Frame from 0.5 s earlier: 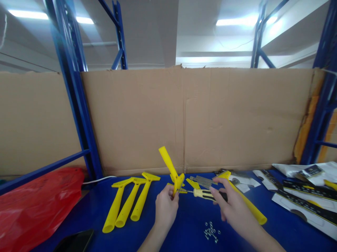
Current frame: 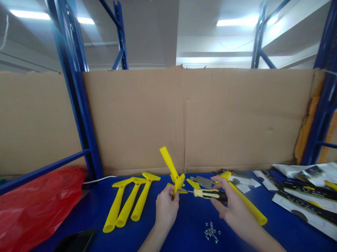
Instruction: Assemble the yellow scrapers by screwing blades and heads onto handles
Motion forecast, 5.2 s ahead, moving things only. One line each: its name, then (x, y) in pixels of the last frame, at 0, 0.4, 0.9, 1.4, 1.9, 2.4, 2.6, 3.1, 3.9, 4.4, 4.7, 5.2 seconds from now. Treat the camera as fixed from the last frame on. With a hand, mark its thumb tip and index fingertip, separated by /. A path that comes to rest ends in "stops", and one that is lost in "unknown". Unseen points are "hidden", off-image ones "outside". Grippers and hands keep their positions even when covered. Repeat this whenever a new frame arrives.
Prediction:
yellow scraper with blade: (173, 171) (173, 171) (173, 171) (173, 171) (173, 170) (177, 168) (178, 167) (168, 164) (212, 202) (221, 205) stops
yellow and black screwdriver: (206, 194) (206, 195) (206, 195) (205, 196) (205, 197) (204, 199) (203, 199) (209, 192) (214, 192) hidden hidden hidden
left hand: (176, 192)/(177, 195) (176, 192)/(177, 195) (176, 193)/(178, 195) (176, 192)/(177, 195) (175, 191)/(176, 195) (173, 190)/(176, 192) (173, 188)/(176, 190) (168, 181)/(169, 182) (181, 189)/(186, 190) (187, 191)/(186, 189) (202, 217)/(208, 214) (202, 226)/(207, 226)
right hand: (212, 195)/(210, 179) (210, 188)/(209, 183) (211, 187)/(210, 183) (211, 194)/(208, 183) (209, 194)/(208, 179) (207, 193)/(204, 190) (208, 190)/(205, 191) (215, 191)/(211, 188) (215, 179)/(212, 188) (210, 189)/(209, 189) stops

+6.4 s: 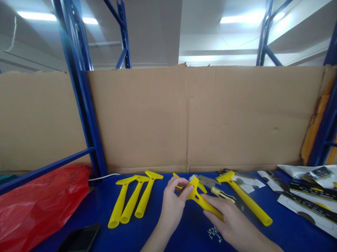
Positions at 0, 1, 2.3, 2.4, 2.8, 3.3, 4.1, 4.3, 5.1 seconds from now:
yellow scraper with blade: (207, 206) (210, 210) (212, 194) (203, 184) (177, 172) (177, 172) (193, 179) (194, 179) (188, 180)
left hand: (191, 185)/(190, 185) (190, 188)/(191, 185) (190, 195)/(200, 185) (192, 193)/(197, 186) (190, 185)/(188, 186) (191, 185)/(189, 186) (206, 202)/(207, 196) (208, 202)/(207, 198) (204, 200)/(202, 198)
right hand: (204, 208)/(195, 201) (204, 209)/(198, 200) (212, 192)/(206, 197) (207, 198)/(205, 200) (223, 241)/(218, 236) (224, 234)/(222, 242) (208, 196)/(207, 202) (208, 195)/(208, 202) (209, 192)/(214, 205)

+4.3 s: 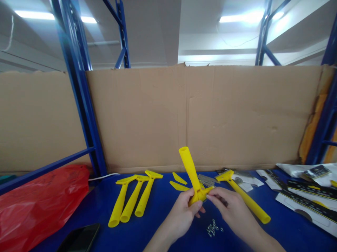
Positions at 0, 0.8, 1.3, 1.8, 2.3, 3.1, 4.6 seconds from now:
yellow scraper with blade: (193, 178) (188, 179) (177, 175) (167, 175) (170, 174) stops
yellow and black screwdriver: (220, 192) (220, 192) (219, 193) (217, 185) (210, 188) (208, 189) (206, 191)
left hand: (207, 201)/(206, 197) (203, 199)/(201, 197) (190, 191)/(188, 188) (181, 186)/(179, 184) (184, 188)/(183, 186) (184, 188)/(183, 186) (176, 188)/(177, 184)
right hand: (208, 194)/(207, 201) (209, 190)/(213, 203) (226, 198)/(222, 191) (220, 184)/(217, 179) (215, 190)/(212, 185) (213, 190)/(210, 186) (210, 190)/(209, 189)

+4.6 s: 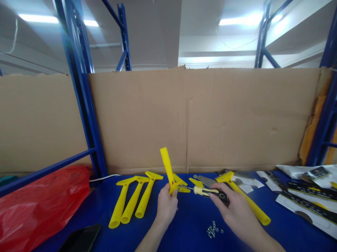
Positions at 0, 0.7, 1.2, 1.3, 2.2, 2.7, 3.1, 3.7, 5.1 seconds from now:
right hand: (210, 191)/(209, 190) (213, 186)/(211, 189) (213, 187)/(212, 183) (215, 183)/(212, 185) (213, 193)/(213, 181) (213, 196)/(211, 181) (214, 185)/(212, 185) (214, 186)/(213, 181) (217, 183)/(214, 184)

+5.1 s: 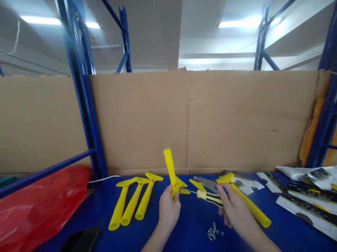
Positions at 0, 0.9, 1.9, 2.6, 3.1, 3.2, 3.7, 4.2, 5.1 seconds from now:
right hand: (217, 184)/(214, 186) (214, 193)/(213, 180) (213, 195)/(214, 178) (212, 187)/(210, 186) (216, 185)/(210, 188) (213, 188)/(210, 184) (212, 190)/(209, 186) (212, 189)/(208, 192) (212, 189)/(209, 194)

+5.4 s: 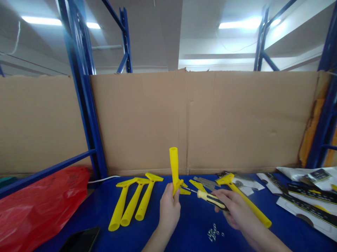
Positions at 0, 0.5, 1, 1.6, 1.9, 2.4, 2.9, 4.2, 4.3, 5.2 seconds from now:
yellow scraper with blade: (175, 173) (172, 174) (170, 173) (183, 169) (197, 174) (195, 184) (205, 194) (238, 189) (238, 187) (252, 194)
yellow and black screwdriver: (207, 198) (208, 196) (217, 186) (218, 194) (218, 198) stops
yellow scraper handle: (147, 195) (147, 195) (147, 195) (147, 195) (147, 195) (147, 195) (147, 195) (164, 182) (170, 182) (174, 186)
left hand: (179, 187)/(180, 187) (178, 186)/(179, 184) (177, 189)/(179, 185) (186, 187)/(183, 188) (187, 185)/(184, 190) (177, 178)/(177, 184) (188, 181)/(188, 186) (159, 191)/(162, 177) (165, 188)/(166, 177) (181, 180)/(176, 183)
right hand: (213, 190)/(209, 194) (215, 188)/(212, 189) (222, 188)/(219, 183) (223, 196)/(220, 187) (225, 203)/(219, 194) (210, 193)/(215, 178) (215, 197)/(207, 189) (244, 184)/(239, 178) (237, 184)/(231, 178) (218, 193)/(220, 195)

